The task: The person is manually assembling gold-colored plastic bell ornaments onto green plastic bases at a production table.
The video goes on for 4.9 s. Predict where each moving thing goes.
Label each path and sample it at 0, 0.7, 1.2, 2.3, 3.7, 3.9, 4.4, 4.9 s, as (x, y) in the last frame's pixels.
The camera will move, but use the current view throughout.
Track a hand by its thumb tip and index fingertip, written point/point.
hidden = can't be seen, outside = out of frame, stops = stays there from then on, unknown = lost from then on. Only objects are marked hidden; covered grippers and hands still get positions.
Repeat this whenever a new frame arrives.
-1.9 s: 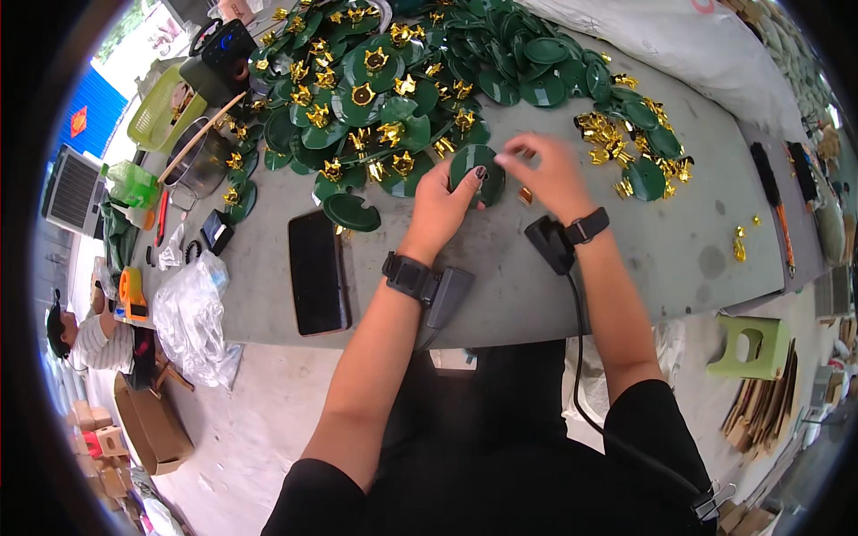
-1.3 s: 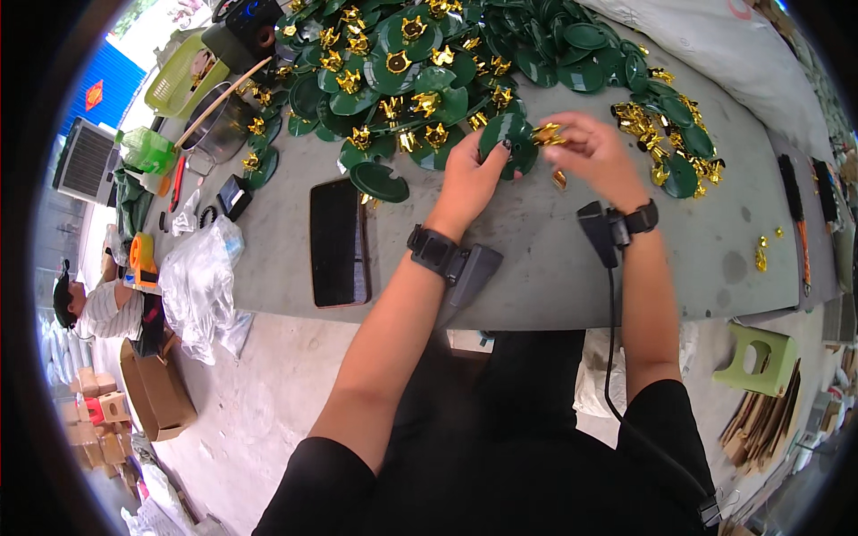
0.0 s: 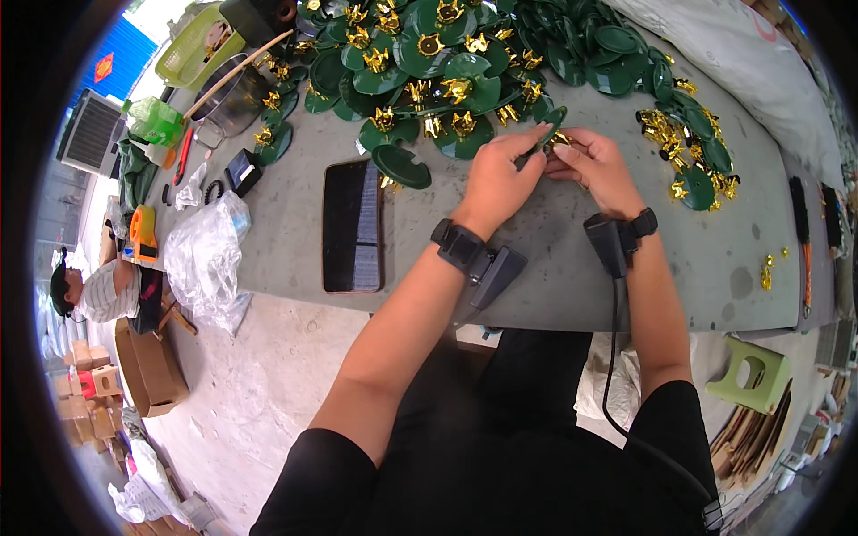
green plastic base: (542, 137) outside hidden hidden hidden hidden hidden hidden
gold bell ornament: (558, 139) outside hidden hidden hidden hidden hidden hidden
stack of green plastic bases: hidden hidden hidden (536, 154) (513, 137) (520, 135) (517, 133) (528, 156)
handful of green plastic bases: hidden hidden hidden (716, 149) (681, 127) (702, 152) (564, 125) hidden
left hand: (542, 159)/(546, 129) (547, 161)/(551, 152) (539, 155)/(548, 152) (530, 138)/(539, 132) (516, 128)/(519, 117) (519, 127)/(524, 114) (505, 116)/(527, 112) (518, 133)/(539, 134)
right hand: (562, 147)/(551, 133) outside (666, 163)/(685, 147) (533, 165)/(544, 104) (667, 131)/(689, 118) (698, 166)/(712, 155) (605, 125)/(591, 121) (539, 150)/(562, 113)

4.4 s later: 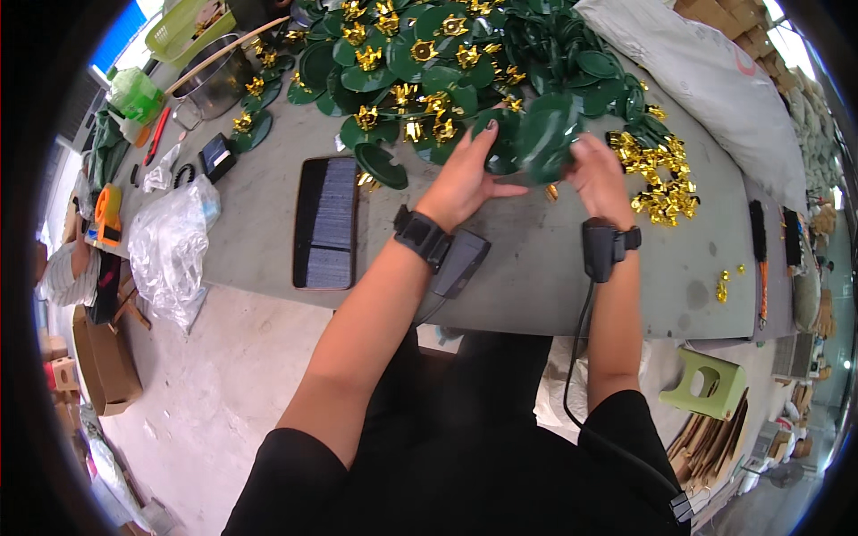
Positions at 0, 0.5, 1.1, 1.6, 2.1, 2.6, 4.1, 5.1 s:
stack of green plastic bases: (499, 141) (507, 163) (510, 166) (500, 153) (496, 155) hidden hidden (500, 155)
handful of gold bell ornaments: hidden hidden hidden (636, 158) (623, 155) (618, 154) (598, 161) (543, 160)
left hand: (491, 123)/(510, 122) (501, 141)/(519, 143) (503, 145)/(527, 146) (485, 122)/(514, 111) (487, 127)/(511, 113) unknown
right hand: (583, 141)/(569, 136) (519, 158)/(544, 125) (491, 203)/(516, 118) (618, 158)/(647, 141) (608, 166)/(635, 154) (612, 159)/(627, 158) (600, 157)/(607, 149) (535, 174)/(539, 144)

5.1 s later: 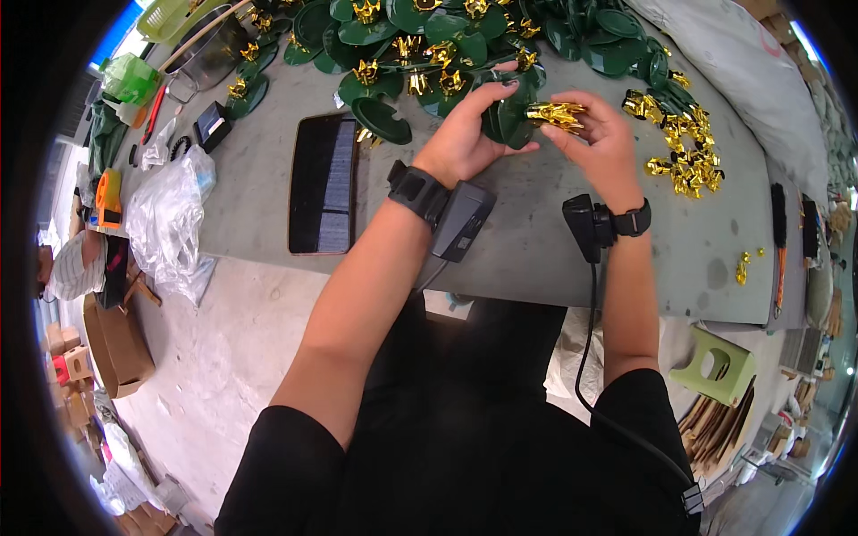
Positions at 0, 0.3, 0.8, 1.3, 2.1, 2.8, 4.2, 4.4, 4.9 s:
stack of green plastic bases: (509, 110) (506, 106) (497, 98) (489, 97) (510, 106) (518, 105) (514, 104) (515, 102) (506, 103)
handful of gold bell ornaments: (556, 115) (556, 119) (544, 112) (579, 116) (550, 122) (559, 117) (536, 113) stops
green base with gold ornament: hidden hidden hidden (522, 99) (578, 96) stops
left hand: (503, 83)/(519, 66) (518, 94)/(515, 65) (517, 90)/(505, 62) (494, 74)/(496, 57) (515, 85)/(526, 71) (521, 92)/(534, 73) (498, 74)/(528, 74) (499, 76)/(525, 74) (499, 74)/(520, 58)
right hand: (548, 131)/(552, 99) (544, 131)/(544, 105) (533, 119)/(529, 100) (555, 115)/(553, 96) (523, 119)/(547, 103) (538, 114)/(549, 109) (522, 118)/(531, 100) (518, 127)/(526, 99) (525, 128)/(532, 102)

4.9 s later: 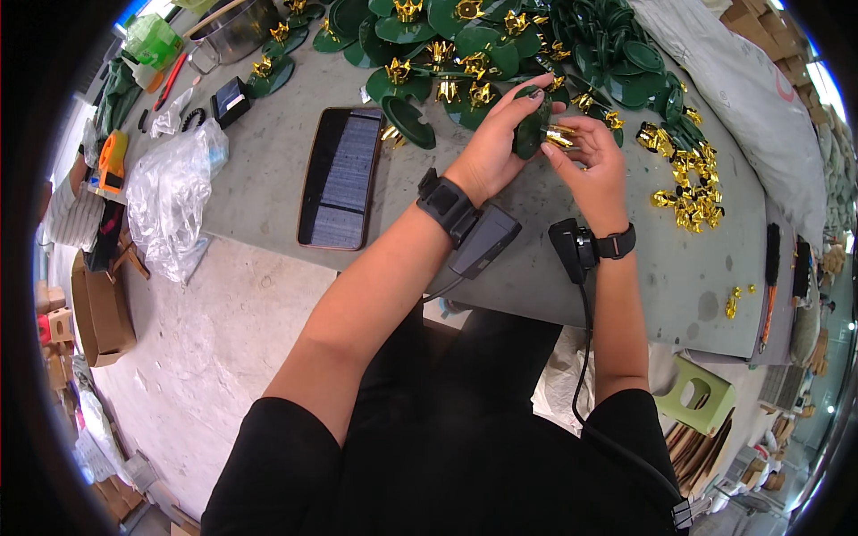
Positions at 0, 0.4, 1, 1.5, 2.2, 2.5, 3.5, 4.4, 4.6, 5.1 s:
stack of green plastic bases: (532, 122) (534, 123) (524, 125) (509, 125) (522, 127) (560, 114) (594, 123) hidden hidden hidden
handful of gold bell ornaments: (562, 137) (559, 138) (615, 94) hidden hidden hidden hidden hidden hidden hidden
gold bell ornament: hidden hidden hidden hidden (633, 133) (597, 125) (605, 144) (619, 118) stops
left hand: (531, 93)/(551, 79) (517, 86)/(554, 81) (522, 96)/(540, 90) (500, 87)/(533, 90) (522, 83)/(545, 96) (552, 72)/(584, 91) (605, 118)/(606, 105) (588, 116)/(596, 122) (596, 122)/(604, 129) (599, 132)/(602, 138)
right hand: (548, 148)/(557, 124) (545, 148)/(561, 129) (610, 120)/(619, 104) (625, 152)/(654, 138) (621, 134)/(636, 124) (581, 133)/(590, 112) (586, 145)/(591, 139) (613, 115)/(627, 105) (613, 118)/(626, 112) (642, 106)/(648, 130)

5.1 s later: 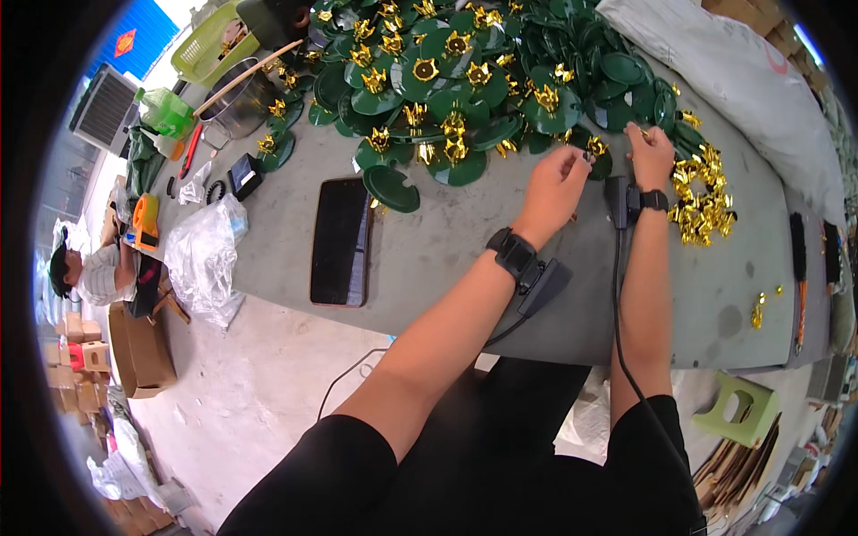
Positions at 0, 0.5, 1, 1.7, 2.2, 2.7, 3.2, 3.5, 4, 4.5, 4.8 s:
small stack of green plastic bases: hidden hidden hidden (553, 160) (560, 167) (558, 166) (562, 162) (554, 150) (561, 143) (563, 139) (571, 143)
few gold bell ornaments: hidden hidden hidden (596, 161) (586, 184) (600, 175) (582, 169) (575, 162) (583, 157) (584, 162) (592, 166)
left hand: (583, 161)/(589, 166) (584, 157)/(590, 165) (593, 168)/(596, 161) (542, 135)/(557, 121) (558, 140)/(580, 139) (556, 137)/(572, 135) (552, 129)/(578, 124) (541, 119)/(568, 110) (561, 124)/(574, 104) (578, 142)/(582, 112) (582, 143)/(588, 121)
right hand: (629, 122)/(640, 146) (618, 116)/(635, 120) (672, 139)/(665, 141) (581, 164)/(583, 167) (587, 155)/(583, 172) (603, 155)/(597, 165) (562, 172)/(574, 152) (566, 178)/(575, 149) (573, 172)/(584, 145) (572, 174)/(580, 151) (583, 173)/(585, 160)

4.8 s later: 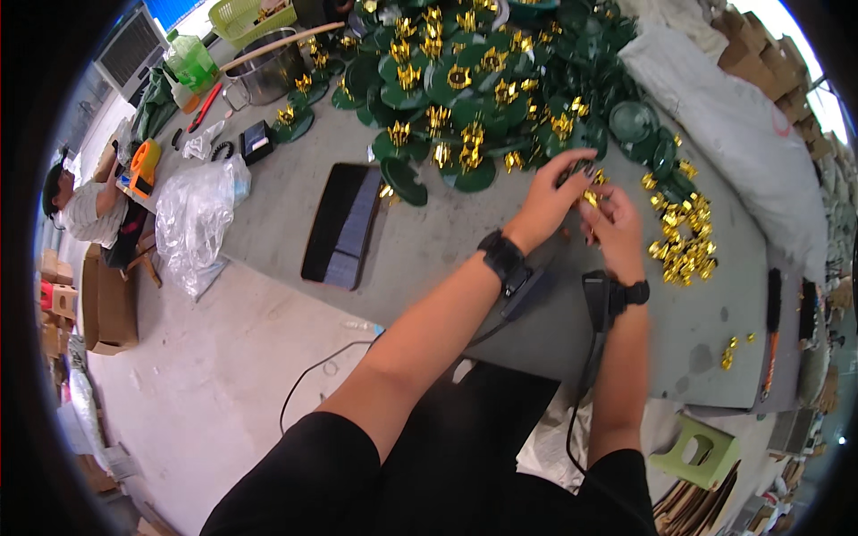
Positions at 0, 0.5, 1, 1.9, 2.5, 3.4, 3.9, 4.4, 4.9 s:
small stack of green plastic bases: (576, 174) (572, 180) (554, 179) (549, 159) (558, 157) hidden hidden hidden hidden
few gold bell ornaments: (591, 198) (601, 90) (595, 163) (583, 169) (583, 171) (614, 163) hidden hidden hidden
nested green plastic bases: (631, 123) (631, 123) (631, 123) (631, 123) (631, 123) (631, 123) (631, 123) (631, 132) (643, 141)
left hand: (587, 175)/(595, 157) (584, 180)/(585, 166) (546, 150)/(564, 149) (544, 148)/(544, 150) (565, 152)/(570, 147) (559, 163)/(570, 163) (568, 173)/(576, 183) (579, 195)/(581, 201) (576, 191)/(580, 198)
right hand: (582, 204)/(586, 193) (596, 73)/(600, 70) (600, 151)/(603, 123) (576, 181)/(587, 160) (570, 183)/(582, 163) (597, 158)/(605, 155) (626, 125)/(639, 115) (619, 134)/(659, 126) (633, 161)/(659, 137)

